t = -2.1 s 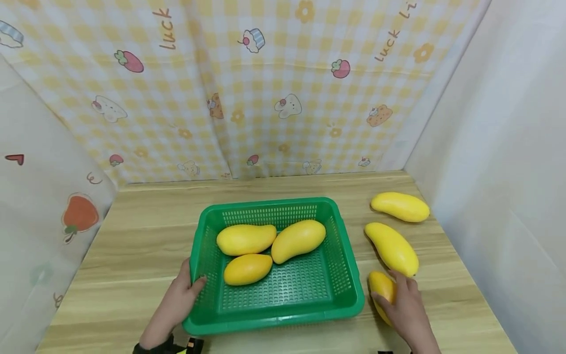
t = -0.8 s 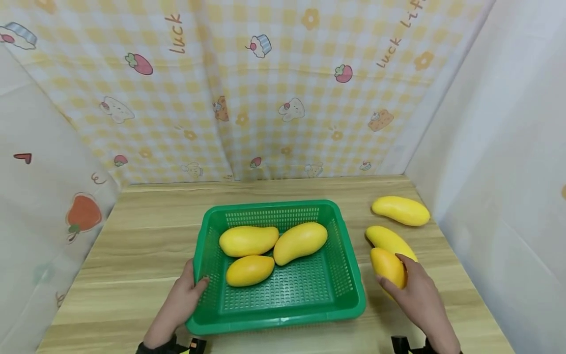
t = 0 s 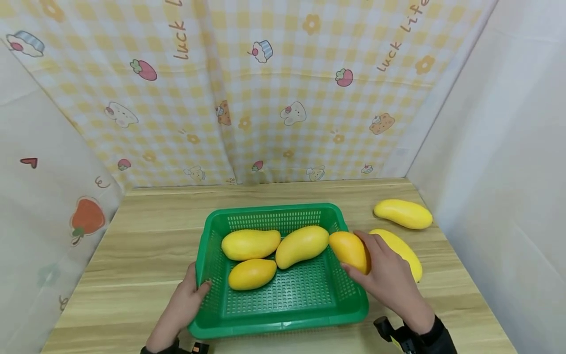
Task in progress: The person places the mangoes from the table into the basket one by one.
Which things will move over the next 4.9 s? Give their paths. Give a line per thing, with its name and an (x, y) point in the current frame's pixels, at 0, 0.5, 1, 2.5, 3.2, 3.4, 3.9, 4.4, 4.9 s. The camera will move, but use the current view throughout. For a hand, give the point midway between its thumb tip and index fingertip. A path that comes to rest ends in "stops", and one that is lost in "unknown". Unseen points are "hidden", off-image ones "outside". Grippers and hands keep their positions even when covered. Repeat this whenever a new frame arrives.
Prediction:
small orange mango: (349, 252) (327, 250) (307, 259) (298, 274) (304, 272) (306, 272) (306, 272) (311, 268) (311, 268)
right hand: (346, 251) (324, 249) (304, 261) (295, 273) (296, 265) (299, 264) (299, 265) (318, 259) (360, 239)

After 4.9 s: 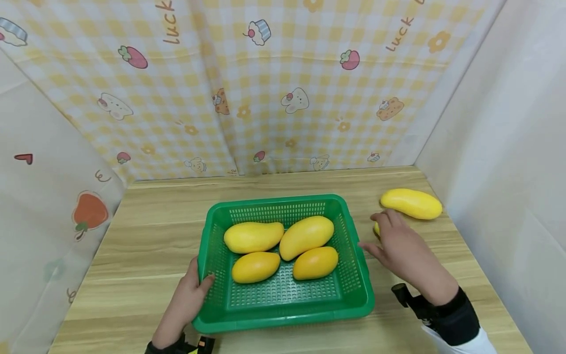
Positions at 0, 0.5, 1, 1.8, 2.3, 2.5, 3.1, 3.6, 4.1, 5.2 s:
large yellow mango: (380, 229) (380, 229) (397, 242) (397, 240) (396, 241) (395, 241) (392, 222) (356, 238) (321, 269) (315, 288)
right hand: (365, 234) (394, 233) (399, 244) (403, 248) (404, 247) (402, 247) (399, 229) (365, 242) (328, 271) (317, 287)

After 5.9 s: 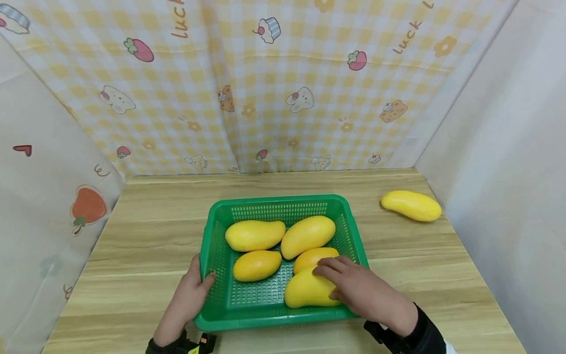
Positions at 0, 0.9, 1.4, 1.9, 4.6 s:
right hand: (319, 286) (339, 260) (387, 224) (404, 214) (424, 200)

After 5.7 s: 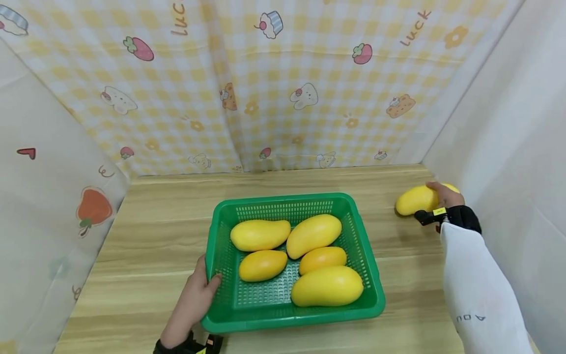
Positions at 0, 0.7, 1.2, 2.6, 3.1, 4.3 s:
large yellow mango: (424, 199) (411, 176) (386, 182) (289, 230) (257, 268) hidden
right hand: (438, 188) (410, 165) (377, 166) (275, 223) (240, 262) unknown

